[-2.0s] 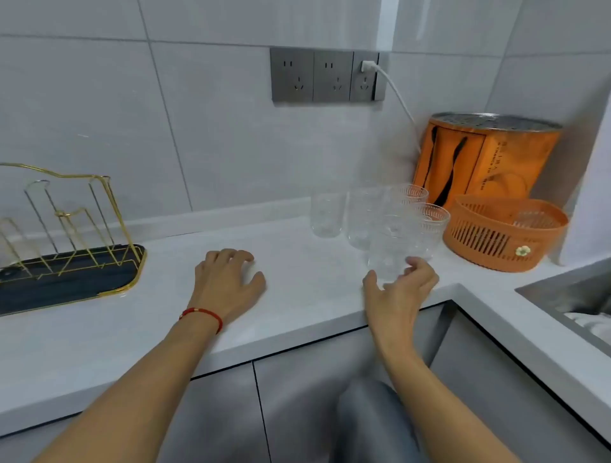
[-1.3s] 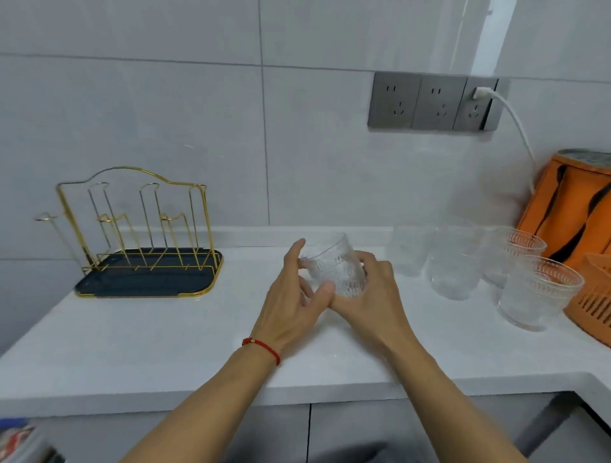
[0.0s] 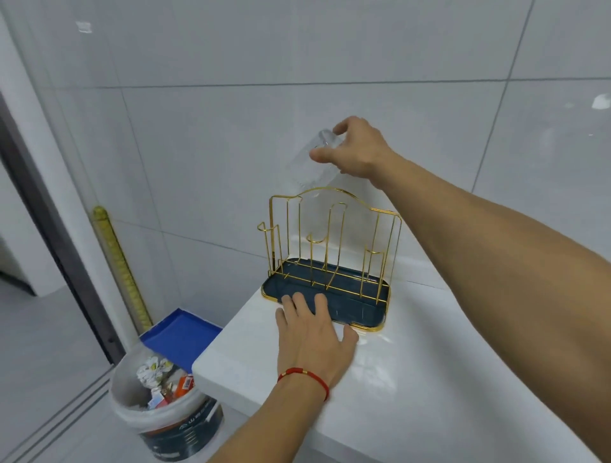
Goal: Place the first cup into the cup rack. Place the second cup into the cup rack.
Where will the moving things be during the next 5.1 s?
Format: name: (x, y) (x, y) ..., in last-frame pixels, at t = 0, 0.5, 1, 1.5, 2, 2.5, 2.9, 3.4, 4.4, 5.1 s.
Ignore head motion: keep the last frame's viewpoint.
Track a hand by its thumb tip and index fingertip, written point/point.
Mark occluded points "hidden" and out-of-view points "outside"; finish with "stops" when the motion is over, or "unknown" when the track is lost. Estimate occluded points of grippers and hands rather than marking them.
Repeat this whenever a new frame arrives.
clear ribbed glass cup: (315, 160) (292, 212) (299, 220) stops
clear ribbed glass cup: outside outside outside outside outside outside outside (501, 332) (345, 181) (337, 224)
left hand: (348, 322)/(321, 300) (348, 322)/(318, 298) (345, 322)/(318, 301) (375, 338)/(369, 322) outside (605, 398)/(595, 375) outside/(572, 329) (512, 328)/(459, 291) (338, 315)/(317, 283) (339, 318)/(321, 291)
right hand: (310, 153)/(334, 135) (287, 202)/(285, 187) (315, 163)/(312, 158) (558, 357)/(536, 339) outside outside (596, 338)/outside (540, 351)/(525, 311) (339, 165)/(350, 144) (335, 202)/(331, 190)

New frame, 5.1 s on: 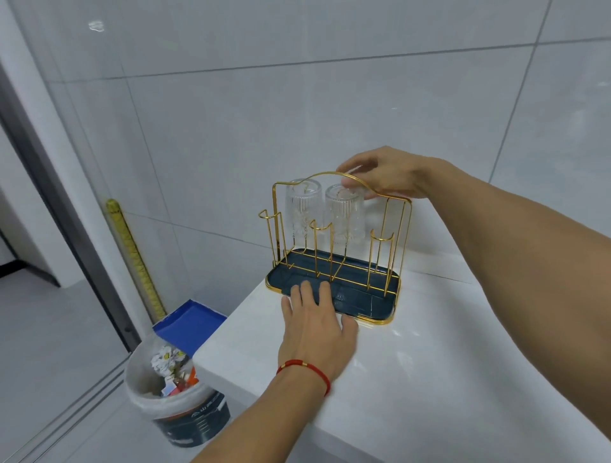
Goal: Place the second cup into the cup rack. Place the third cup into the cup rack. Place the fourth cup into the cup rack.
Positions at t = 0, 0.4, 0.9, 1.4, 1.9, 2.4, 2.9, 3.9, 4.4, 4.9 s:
clear ribbed glass cup: hidden hidden hidden hidden outside outside (479, 291) (393, 218) (391, 223) (391, 223)
left hand: (346, 310)/(327, 283) (354, 312)/(330, 305) (486, 403)/(497, 421) outside outside outside (390, 313)/(384, 319) (382, 333)/(361, 292) (384, 337)/(371, 298) outside
right hand: (342, 189)/(338, 176) (463, 260)/(446, 245) outside/(606, 401) outside outside outside (513, 272)/(510, 258) (391, 215)/(396, 183) (502, 277)/(482, 265) outside

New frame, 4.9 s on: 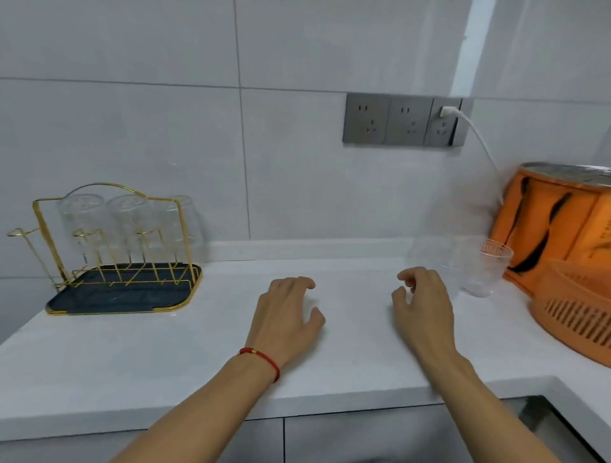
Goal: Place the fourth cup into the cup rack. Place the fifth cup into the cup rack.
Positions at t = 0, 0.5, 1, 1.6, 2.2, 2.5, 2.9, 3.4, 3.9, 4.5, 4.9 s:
clear ribbed glass cup: (440, 272) (443, 275) (353, 297) (217, 258) (38, 194) (44, 231) (50, 257) stops
clear ribbed glass cup: (428, 255) (428, 255) (428, 255) (428, 255) (428, 255) (428, 255) (428, 255) (428, 255) (428, 255) (401, 246) (290, 283)
left hand: (315, 306)/(312, 282) (359, 322)/(351, 291) (357, 302)/(322, 260) (155, 291)/(147, 273) (148, 325)/(144, 301) (151, 323)/(145, 303) (150, 323)/(143, 298) (213, 314)/(219, 291) (323, 305)/(315, 281) (326, 304)/(319, 275) (283, 266)/(260, 247)
right hand: (403, 291)/(401, 279) (424, 288)/(468, 277) (350, 328)/(365, 279) (223, 256)/(239, 234) outside/(30, 141) (4, 217)/(33, 185) (14, 237)/(51, 210) (270, 297)/(261, 276) (405, 268)/(455, 258) (380, 261)/(411, 244) (286, 307)/(296, 262)

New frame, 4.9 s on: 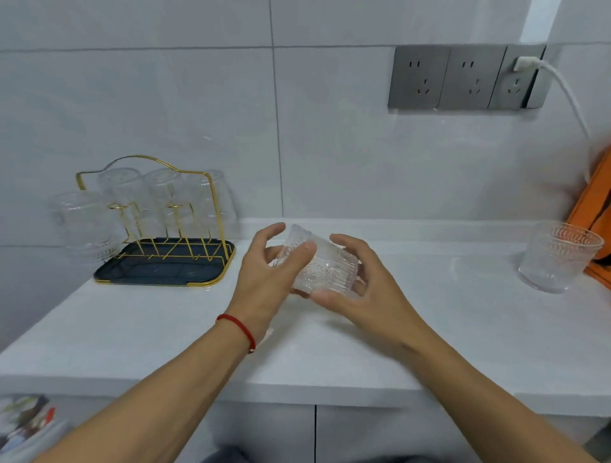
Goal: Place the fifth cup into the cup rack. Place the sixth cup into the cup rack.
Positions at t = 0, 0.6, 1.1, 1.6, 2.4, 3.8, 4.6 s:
clear ribbed glass cup: (320, 264) (193, 161) (122, 205) (123, 234) (129, 233) stops
clear ribbed glass cup: (559, 257) (559, 257) (559, 257) (559, 257) (559, 257) (260, 253) (159, 207)
left hand: (313, 245)/(289, 223) (193, 301)/(192, 269) (189, 303)/(188, 279) (188, 303)/(186, 279) (373, 285)/(375, 263) (240, 244)/(246, 226) (227, 303)/(218, 281)
right hand: (314, 290)/(327, 242) (200, 139)/(228, 117) (94, 190)/(112, 151) (100, 212)/(137, 189) (456, 270)/(485, 261) (286, 243)/(287, 215) (149, 188)/(167, 158)

